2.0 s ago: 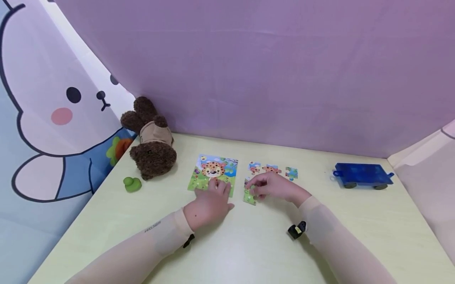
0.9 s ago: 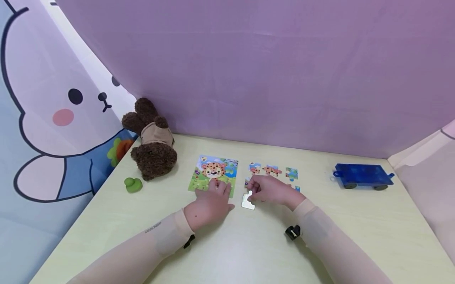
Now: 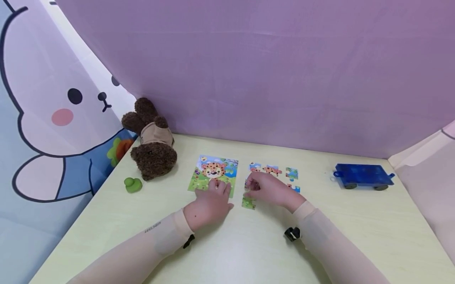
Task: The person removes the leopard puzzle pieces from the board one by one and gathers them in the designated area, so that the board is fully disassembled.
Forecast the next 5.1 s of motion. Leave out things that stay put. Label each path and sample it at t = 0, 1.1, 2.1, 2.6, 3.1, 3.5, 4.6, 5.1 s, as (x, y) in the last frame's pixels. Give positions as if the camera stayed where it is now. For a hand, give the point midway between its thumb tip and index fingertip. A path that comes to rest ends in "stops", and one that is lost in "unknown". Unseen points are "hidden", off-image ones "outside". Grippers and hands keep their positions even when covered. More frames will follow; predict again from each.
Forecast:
right hand: (244, 192) (207, 172) (208, 177) (208, 179) (207, 179) stops

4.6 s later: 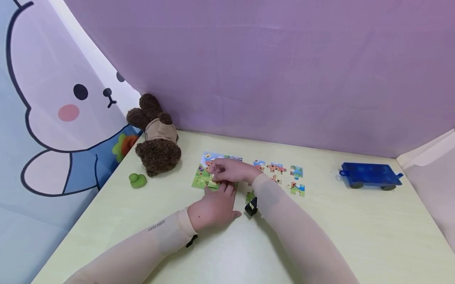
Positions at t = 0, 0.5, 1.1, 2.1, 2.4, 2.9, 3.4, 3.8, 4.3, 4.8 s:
green puzzle piece with orange leopard body: (214, 182) (214, 181) (220, 168) (274, 185) (282, 193) (276, 204) stops
right hand: (210, 176) (208, 177) (214, 161) (270, 177) (278, 187) (270, 200) stops

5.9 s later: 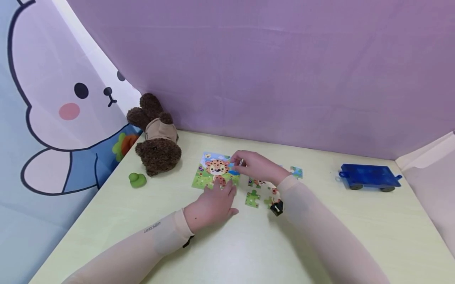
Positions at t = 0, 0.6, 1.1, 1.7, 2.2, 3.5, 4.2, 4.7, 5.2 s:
green corner puzzle piece with leopard tail: (234, 181) (234, 181) (234, 181) (234, 181) (231, 184) (233, 174) (279, 174) (299, 190) (300, 207)
right hand: (230, 167) (226, 177) (225, 179) (225, 180) (224, 182) (229, 169) (274, 168) (294, 186) (296, 203)

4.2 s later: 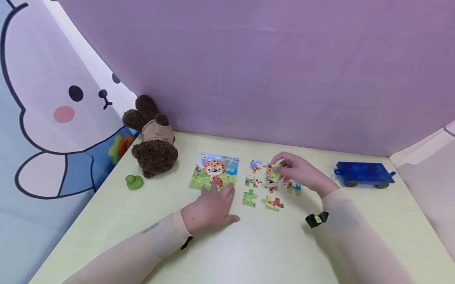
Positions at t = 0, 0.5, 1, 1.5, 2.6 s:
green corner puzzle piece with leopard tail: (274, 173) (294, 188) (296, 205) stops
right hand: (271, 168) (291, 185) (292, 202) stops

